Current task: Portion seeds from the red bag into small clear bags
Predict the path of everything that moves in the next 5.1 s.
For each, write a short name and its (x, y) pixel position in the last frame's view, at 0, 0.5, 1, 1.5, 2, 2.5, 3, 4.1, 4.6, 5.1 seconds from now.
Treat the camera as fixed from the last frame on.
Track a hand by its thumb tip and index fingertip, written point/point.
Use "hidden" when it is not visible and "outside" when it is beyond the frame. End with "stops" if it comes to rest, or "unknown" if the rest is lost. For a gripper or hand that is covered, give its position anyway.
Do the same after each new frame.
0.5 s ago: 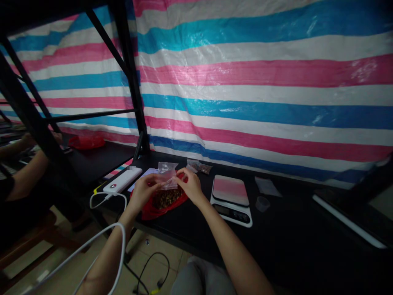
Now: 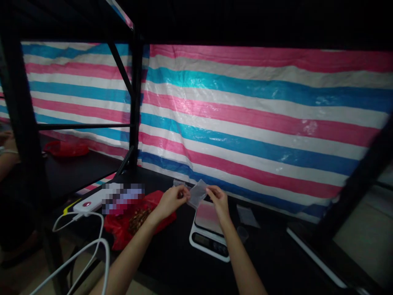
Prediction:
small clear zip bag: (197, 193) (211, 189) (211, 200) (211, 208) (210, 207) (207, 208) (206, 208) (205, 212) stops
left hand: (191, 199)/(190, 197) (204, 191)/(201, 192) (204, 195)/(204, 196) (205, 197)/(206, 200) (205, 194)/(205, 196) (203, 192)/(202, 194) (201, 192)/(201, 193) (207, 195)/(207, 197) stops
right hand: (208, 191)/(207, 190) (220, 193)/(220, 195) (220, 195)/(218, 196) (214, 197)/(214, 197) (215, 196)/(213, 197) (215, 197)/(212, 199) (215, 197)/(212, 197) (212, 198)/(209, 199) stops

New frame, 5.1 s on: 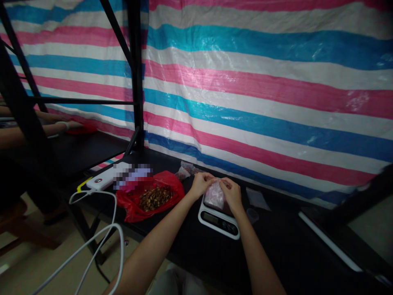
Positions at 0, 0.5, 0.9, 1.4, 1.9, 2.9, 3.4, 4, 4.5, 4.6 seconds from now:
small clear zip bag: (214, 194) (214, 195) (214, 189) (216, 188) (259, 191) (258, 198) stops
small clear zip bag: (183, 173) (183, 173) (183, 173) (183, 173) (193, 172) (213, 169) (222, 176) (213, 184) stops
left hand: (217, 179)/(215, 179) (217, 180)/(216, 180) (211, 174)/(210, 175) (212, 174)/(213, 178) (189, 174)/(188, 168) (210, 169)/(210, 168) (215, 173)/(214, 174) (218, 177)/(214, 180) stops
right hand: (219, 181)/(218, 182) (218, 181)/(217, 184) (222, 178)/(219, 178) (225, 177)/(223, 178) (267, 181)/(266, 184) (217, 178)/(219, 170) (230, 175)/(228, 168) (221, 178)/(222, 172) (218, 180)/(215, 178) (220, 180)/(216, 177)

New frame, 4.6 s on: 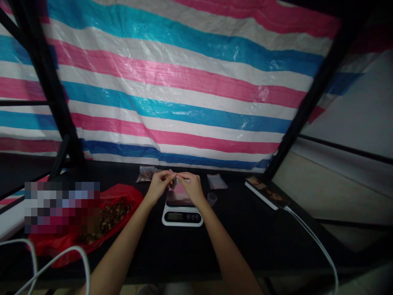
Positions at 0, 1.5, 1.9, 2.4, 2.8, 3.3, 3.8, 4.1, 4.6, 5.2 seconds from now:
small clear zip bag: (174, 182) (183, 175) (177, 180) (175, 178) (153, 194) (109, 200) (101, 201) (99, 201) stops
left hand: (176, 176)/(176, 178) (182, 179)/(182, 183) (177, 178)/(172, 181) (172, 177)/(166, 180) (139, 193)/(130, 200) (68, 216)/(66, 216) (87, 212)/(92, 200) (88, 212)/(90, 195) (87, 214)/(92, 203) (85, 213)/(91, 204)
right hand: (178, 176)/(174, 175) (188, 170)/(184, 170) (182, 177)/(178, 175) (183, 171)/(181, 170) (159, 188)/(155, 190) (114, 194)/(116, 192) (98, 197)/(94, 193) (100, 191)/(92, 193) stops

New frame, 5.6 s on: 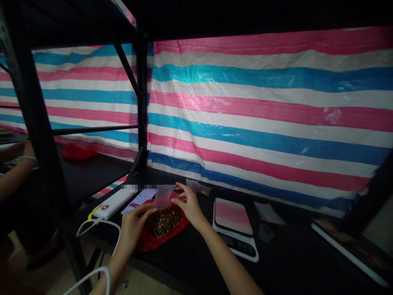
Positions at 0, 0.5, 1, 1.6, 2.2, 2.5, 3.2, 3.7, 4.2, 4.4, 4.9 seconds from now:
small clear zip bag: (164, 197) (165, 199) (163, 198) (194, 194) (223, 183) (223, 186) (226, 193) (225, 195) (227, 205) (228, 208) (229, 207)
left hand: (156, 210)/(156, 206) (156, 211)/(156, 207) (156, 211)/(156, 208) (184, 208)/(183, 208) (224, 190)/(222, 189) (220, 191)/(218, 190) (221, 194)/(219, 195) (220, 192)/(218, 194) (222, 195)/(220, 198) stops
right hand: (171, 200)/(173, 187) (172, 207)/(170, 204) (173, 205)/(171, 204) (205, 194)/(204, 184) (235, 187)/(235, 186) (235, 190)/(235, 191) (236, 193)/(235, 195) (237, 192)/(234, 191) (232, 198)/(230, 193) (230, 198)/(228, 196) (233, 195)/(232, 195)

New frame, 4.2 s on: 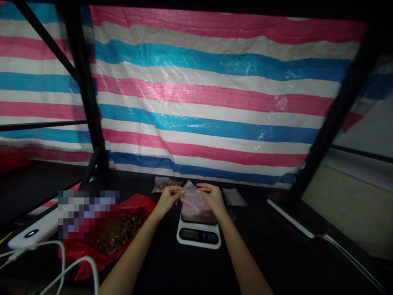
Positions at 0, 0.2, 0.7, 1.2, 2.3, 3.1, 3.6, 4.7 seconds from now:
small clear zip bag: (192, 198) (193, 201) (195, 200) (189, 203) (189, 203) (191, 203) (190, 203) (188, 209)
right hand: (198, 190)/(196, 185) (195, 191)/(194, 189) (198, 187)/(198, 188) (193, 191)/(191, 192) (195, 189)/(193, 190) (193, 190)/(193, 189) (192, 190)/(190, 191) (188, 194)/(189, 195)

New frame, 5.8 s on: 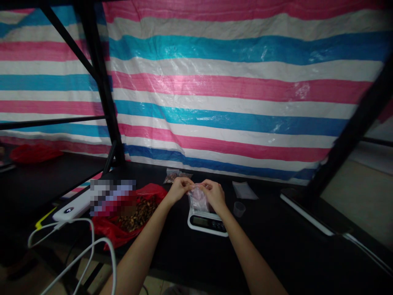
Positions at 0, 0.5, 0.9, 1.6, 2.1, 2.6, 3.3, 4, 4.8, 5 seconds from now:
small clear zip bag: (198, 198) (199, 197) (200, 193) (251, 185) (244, 189) stops
small clear bag of seeds: (172, 175) (172, 175) (172, 175) (172, 175) (172, 175) (170, 175) (187, 170) (204, 178) (199, 189) (199, 190)
left hand: (197, 187)/(195, 188) (197, 185)/(196, 187) (195, 182)/(195, 183) (180, 185)/(178, 175) (181, 188)/(185, 179) (174, 184)/(175, 176) (185, 175)/(186, 176) (197, 181)/(196, 181) (200, 186)/(195, 189) (200, 187)/(196, 191)
right hand: (199, 185)/(199, 187) (199, 185)/(199, 186) (203, 180)/(201, 180) (258, 177)/(260, 179) (254, 179)/(259, 178) (257, 178)/(257, 175) (198, 182)/(197, 174) (211, 175)/(210, 175) (198, 184)/(196, 182) (196, 185)/(197, 185)

